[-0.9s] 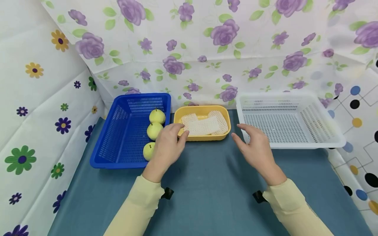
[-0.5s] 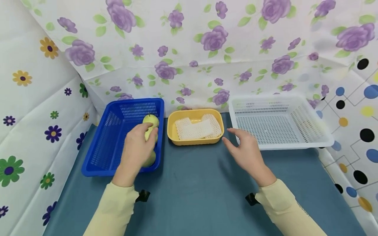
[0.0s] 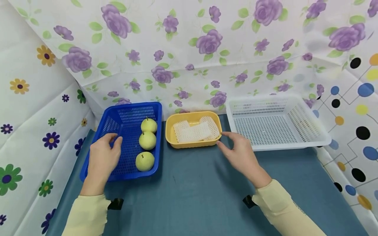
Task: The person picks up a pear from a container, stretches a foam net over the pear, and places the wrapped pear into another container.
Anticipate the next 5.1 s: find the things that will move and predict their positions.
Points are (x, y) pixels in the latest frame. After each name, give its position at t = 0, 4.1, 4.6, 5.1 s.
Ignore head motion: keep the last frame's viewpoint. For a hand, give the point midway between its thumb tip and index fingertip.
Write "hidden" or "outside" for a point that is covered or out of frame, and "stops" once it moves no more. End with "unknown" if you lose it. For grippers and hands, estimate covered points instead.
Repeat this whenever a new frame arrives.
right hand: (215, 137) (142, 161) (142, 162) (138, 160)

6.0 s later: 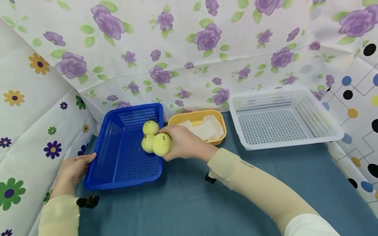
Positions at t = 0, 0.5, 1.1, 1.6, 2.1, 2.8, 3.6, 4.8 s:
yellow-green pear: (162, 144) (190, 140) (206, 142) (209, 146) (209, 152) (208, 160) (208, 164) (209, 164)
right hand: (159, 146) (186, 140) (202, 142) (205, 145) (205, 152) (204, 160) stops

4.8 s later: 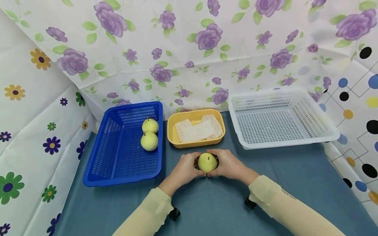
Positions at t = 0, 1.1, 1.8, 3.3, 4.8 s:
left hand: (203, 163) (195, 155) (184, 145) (180, 142) (182, 143)
right hand: (204, 161) (208, 158) (212, 137) (207, 125) (202, 121)

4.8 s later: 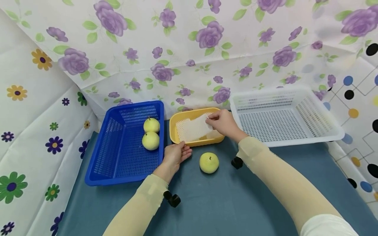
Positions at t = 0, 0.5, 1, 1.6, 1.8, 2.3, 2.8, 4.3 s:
white foam net sleeve: (197, 128) (201, 124) (207, 124) (207, 128) (210, 128) (208, 129) (207, 126) (207, 126)
left hand: (184, 142) (184, 142) (189, 138) (206, 130) (205, 131) (199, 130) (196, 128) (202, 132)
right hand: (203, 120) (209, 116) (214, 116) (210, 126) (209, 127) (212, 130) (213, 133) (217, 127)

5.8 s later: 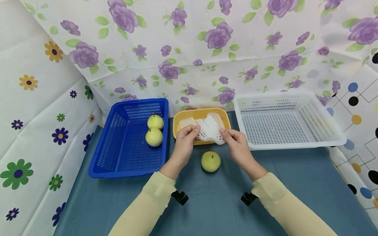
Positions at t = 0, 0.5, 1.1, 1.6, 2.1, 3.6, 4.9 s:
white foam net sleeve: (209, 129) (208, 128) (210, 126) (211, 129) (211, 123) (208, 125) (199, 124)
left hand: (198, 129) (200, 127) (205, 126) (199, 128) (200, 128) (198, 130) (190, 129)
right hand: (220, 136) (214, 132) (211, 132) (217, 133) (216, 128) (214, 131) (215, 154)

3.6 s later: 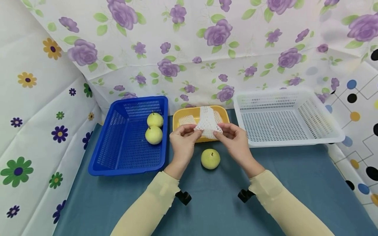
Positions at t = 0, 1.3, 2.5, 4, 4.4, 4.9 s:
yellow-green pear: (210, 159) (210, 159) (211, 159) (216, 168) stops
white foam net sleeve: (207, 123) (198, 121) stops
left hand: (197, 127) (190, 126) (190, 128) stops
right hand: (213, 129) (214, 151) (208, 157) (212, 169) (212, 167) (212, 163)

